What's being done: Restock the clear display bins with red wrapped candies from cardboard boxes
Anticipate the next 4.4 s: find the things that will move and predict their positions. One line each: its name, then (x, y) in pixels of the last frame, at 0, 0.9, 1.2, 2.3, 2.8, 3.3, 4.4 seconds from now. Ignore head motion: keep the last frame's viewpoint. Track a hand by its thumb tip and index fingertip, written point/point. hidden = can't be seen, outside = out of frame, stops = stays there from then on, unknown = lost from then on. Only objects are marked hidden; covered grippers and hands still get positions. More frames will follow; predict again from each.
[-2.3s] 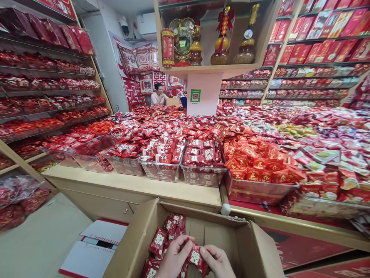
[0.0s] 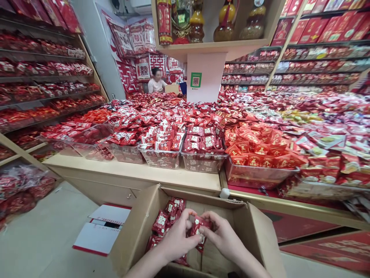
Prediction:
dark red wrapped candy: (198, 231) (197, 208) (215, 135) (215, 123) hidden hidden hidden
left hand: (201, 237)/(197, 217) (200, 210)/(195, 190) (171, 197)/(171, 188) (149, 207)/(151, 202) (149, 207)/(150, 203) (149, 207)/(150, 202) (158, 215)/(163, 208)
right hand: (201, 229)/(199, 219) (202, 209)/(202, 209) (217, 140)/(219, 140) (214, 129)/(220, 119) unknown

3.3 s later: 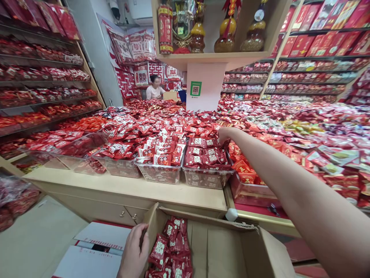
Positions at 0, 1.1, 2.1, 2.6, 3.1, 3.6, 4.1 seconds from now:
dark red wrapped candy: hidden hidden (187, 264) (197, 237) (208, 236) (209, 236) (209, 244)
left hand: (146, 234)/(148, 227) (158, 245)/(163, 234) outside/(192, 258) (200, 241)/(196, 230) (211, 231)/(206, 223) (203, 226)/(202, 229) (214, 250)/(213, 235)
right hand: (219, 145)/(220, 141) (202, 187)/(195, 177) (190, 270)/(189, 258) (204, 233)/(205, 239) (216, 229)/(214, 229) (218, 229)/(215, 230) (217, 233)/(216, 235)

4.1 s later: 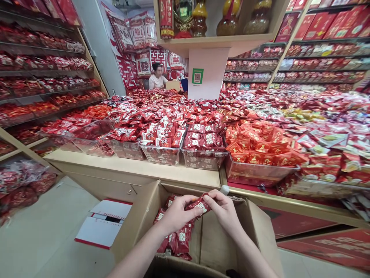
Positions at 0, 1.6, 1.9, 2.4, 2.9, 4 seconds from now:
dark red wrapped candy: (199, 206) hidden (222, 133) hidden hidden hidden
dark red wrapped candy: hidden (190, 214) (190, 214) (190, 213) (191, 214) (192, 202)
left hand: (203, 209)/(203, 200) (171, 227)/(174, 219) (171, 241)/(173, 222) (173, 240)/(173, 220) (180, 223)/(181, 206) (192, 196)/(193, 193)

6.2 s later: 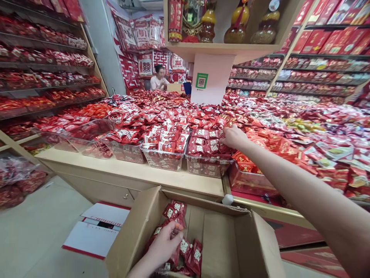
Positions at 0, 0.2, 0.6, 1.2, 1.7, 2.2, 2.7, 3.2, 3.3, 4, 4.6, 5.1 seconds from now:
right hand: (219, 139)/(225, 135) (213, 150)/(214, 150) (194, 273)/(187, 244) (197, 255)/(193, 247) (192, 230)/(193, 231) (190, 234)/(196, 236) (189, 237)/(195, 234) (200, 237)/(191, 231) (199, 235)/(191, 227) (200, 219)/(202, 223) (194, 230)/(199, 224) (195, 230)/(196, 224)

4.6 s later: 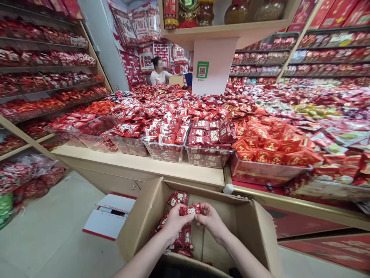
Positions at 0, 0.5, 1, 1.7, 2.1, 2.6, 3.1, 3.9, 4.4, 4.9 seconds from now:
dark red wrapped candy: (191, 211) (192, 213) (193, 215) (187, 216) (187, 203) (206, 120) (208, 123) (209, 121) (213, 122) (213, 122)
left hand: (194, 215)/(189, 210) (193, 217)/(187, 213) (196, 217)/(197, 213) (187, 206)/(185, 204) (183, 190)/(187, 192) (203, 128)/(206, 118) (202, 127)/(207, 122) (201, 127)/(208, 123) (188, 211)/(199, 204) (180, 234)/(179, 228)
right hand: (194, 215)/(199, 210) (194, 216)/(196, 210) (196, 221)/(199, 216) (190, 217)/(193, 210) (196, 212)/(191, 204) (210, 124)/(207, 115) (215, 127)/(211, 119) (213, 127)/(212, 117) unknown

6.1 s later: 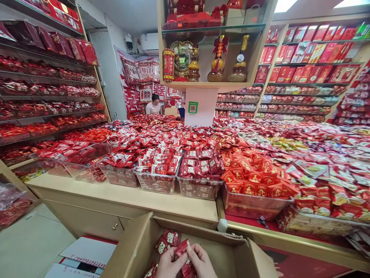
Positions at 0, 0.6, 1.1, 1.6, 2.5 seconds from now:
dark red wrapped candy: (184, 256) (185, 257) (183, 258) (182, 259) (194, 239)
left hand: (187, 254)/(186, 254) (183, 248)/(185, 251) (182, 249)/(184, 249) (183, 249)/(183, 252) (192, 232)/(193, 231)
right hand: (189, 247)/(189, 257) (187, 249)/(189, 257) (185, 254)/(188, 258) (183, 259)/(187, 261) (201, 234)/(199, 234)

